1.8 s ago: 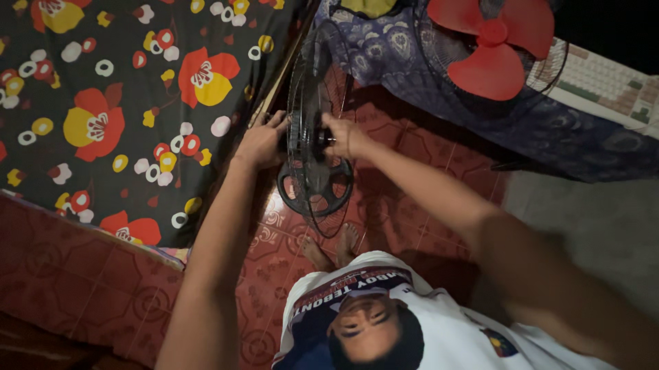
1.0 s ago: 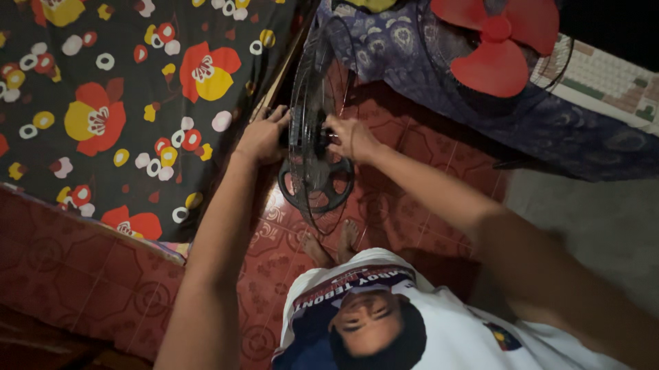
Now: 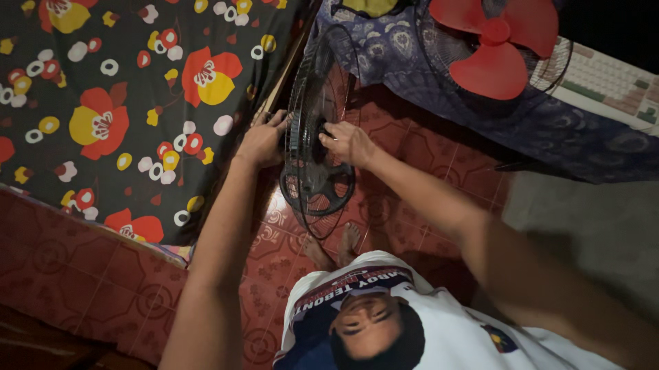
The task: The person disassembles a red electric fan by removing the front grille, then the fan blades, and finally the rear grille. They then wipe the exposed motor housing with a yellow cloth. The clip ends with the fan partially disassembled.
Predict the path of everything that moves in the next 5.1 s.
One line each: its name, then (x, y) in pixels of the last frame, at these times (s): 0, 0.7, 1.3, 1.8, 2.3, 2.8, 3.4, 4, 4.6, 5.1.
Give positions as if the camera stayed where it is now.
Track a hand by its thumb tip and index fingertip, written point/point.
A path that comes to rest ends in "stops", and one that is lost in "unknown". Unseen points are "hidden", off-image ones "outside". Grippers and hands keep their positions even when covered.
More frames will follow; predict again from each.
right hand: (330, 143)/(320, 131) (326, 152)/(327, 135) (320, 143)/(329, 130) (324, 145)/(336, 121) (334, 146)/(328, 131) (329, 146)/(329, 124) (324, 140)/(327, 125) (323, 135)/(332, 126) (323, 138)/(331, 117) (333, 150)/(324, 135)

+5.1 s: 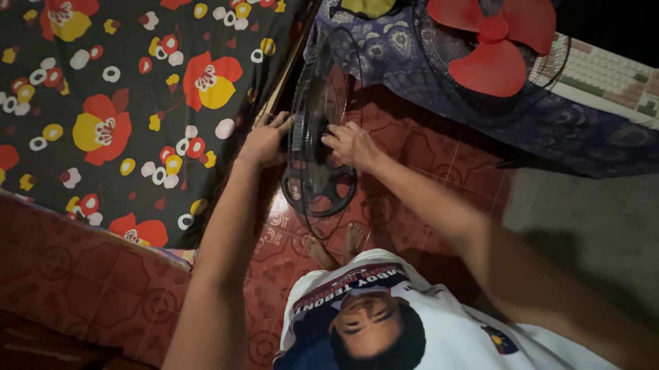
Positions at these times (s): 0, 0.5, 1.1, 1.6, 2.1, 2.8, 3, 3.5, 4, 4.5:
right hand: (333, 153)/(325, 137) (320, 145)/(331, 126) (322, 130)/(332, 127) (330, 155)/(327, 133) (324, 146)/(329, 133) (323, 130)/(330, 131) (331, 149)/(330, 129) (328, 121)/(331, 129) (328, 151)/(324, 131) (316, 139)/(324, 129)

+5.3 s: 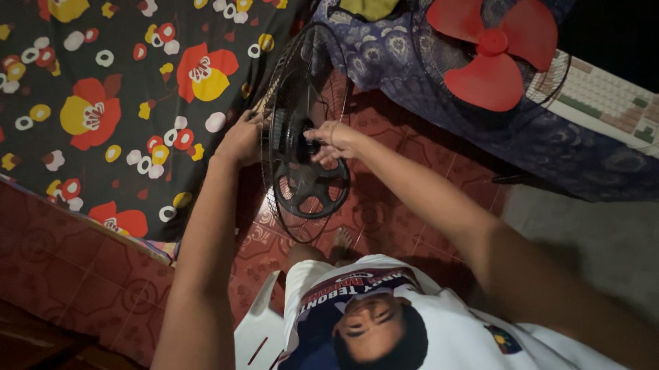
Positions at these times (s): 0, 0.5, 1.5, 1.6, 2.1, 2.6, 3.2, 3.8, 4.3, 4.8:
black wire rear fan grille: (299, 134) (299, 134) (299, 134) (299, 134) (299, 134) (299, 134) (299, 134) (300, 114) (321, 116) (404, 112)
black plastic lock nut: (312, 143) (339, 143) (415, 82) (433, 64) (484, 46) (489, 51) (488, 32) stops
left hand: (271, 155)/(274, 123) (271, 155)/(276, 122) (296, 23)/outside outside (433, 55)/(426, 19) (405, 74)/(380, 41) (225, 109)/(221, 92) (300, 128)/(274, 78) (312, 136)/(303, 75) (397, 154)/(388, 95)
right hand: (307, 131)/(312, 134) (331, 153)/(332, 133) (433, 68)/(433, 57) (451, 51)/(454, 37) (490, 42)/(510, 21) (484, 35)/(512, 16) (302, 148)/(306, 106) (355, 161)/(355, 178) (324, 187)/(328, 188) (407, 190)/(401, 184)

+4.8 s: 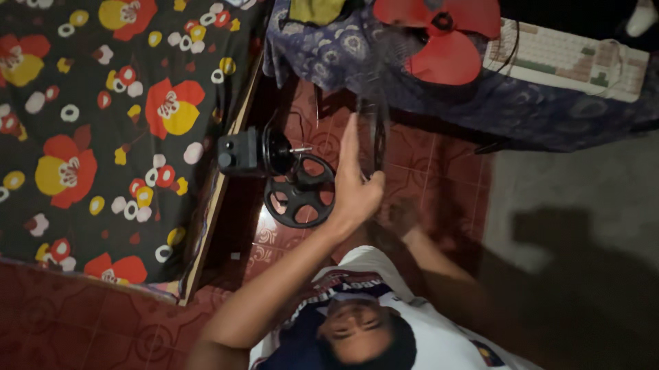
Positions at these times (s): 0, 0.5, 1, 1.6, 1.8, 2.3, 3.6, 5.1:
black wire rear fan grille: (371, 128) (360, 134) outside outside outside outside (471, 1) (471, 1)
left hand: (371, 174)/(349, 118) (288, 171)/(247, 121) (353, 74)/(325, 34) outside (468, 30)/(504, 24) (407, 49)/(451, 38) (427, 71)/(408, 0) (269, 189)/(263, 186)
right hand: (395, 196)/(388, 190) (451, 172)/(440, 170) (528, 44)/(528, 36) outside outside outside outside unknown

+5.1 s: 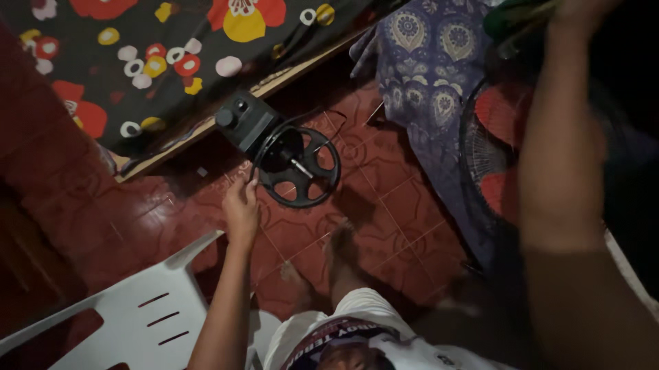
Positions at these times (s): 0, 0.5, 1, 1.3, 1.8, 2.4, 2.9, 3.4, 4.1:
yellow and grey cloth: hidden (415, 228) (363, 307) (345, 283) (362, 233) (358, 254) (372, 264) (384, 268) (396, 262)
black power cord: (259, 159) (331, 176) (337, 240) (333, 250) (337, 243) (351, 238) (382, 197) (373, 202) (362, 209)
left hand: (253, 180)/(251, 172) (327, 201)/(336, 185) (342, 229)/(343, 238) (339, 254)/(337, 259) (328, 270)/(331, 273) (351, 261)/(341, 269) (348, 223)/(320, 210) (348, 196)/(362, 201) (353, 208)/(350, 210)

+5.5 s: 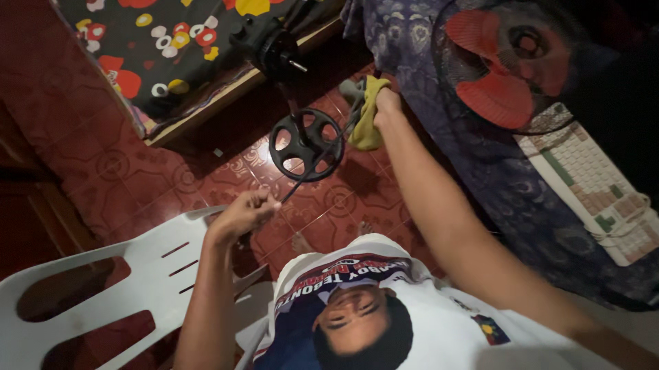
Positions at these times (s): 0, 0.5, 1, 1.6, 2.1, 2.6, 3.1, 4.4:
yellow and grey cloth: (364, 111) (338, 134) (367, 101) (359, 105) (343, 112) (379, 93) (345, 116) (321, 67)
black power cord: (304, 180) (326, 134) (328, 142) (334, 149) (330, 119) (346, 149) (339, 115) (321, 173)
left hand: (283, 203)/(272, 214) (324, 142)/(320, 155) (310, 162)/(305, 181) (314, 174)/(309, 180) (326, 129)/(323, 142) (324, 177)/(313, 188) (336, 117)/(336, 129) (302, 229)/(307, 245)
right hand: (368, 76)/(365, 82) (352, 103)/(345, 106) (377, 71)/(371, 74) (373, 76)/(364, 76) (352, 93)/(345, 93) (386, 66)/(377, 66) (353, 89)/(348, 91) (316, 65)/(310, 55)

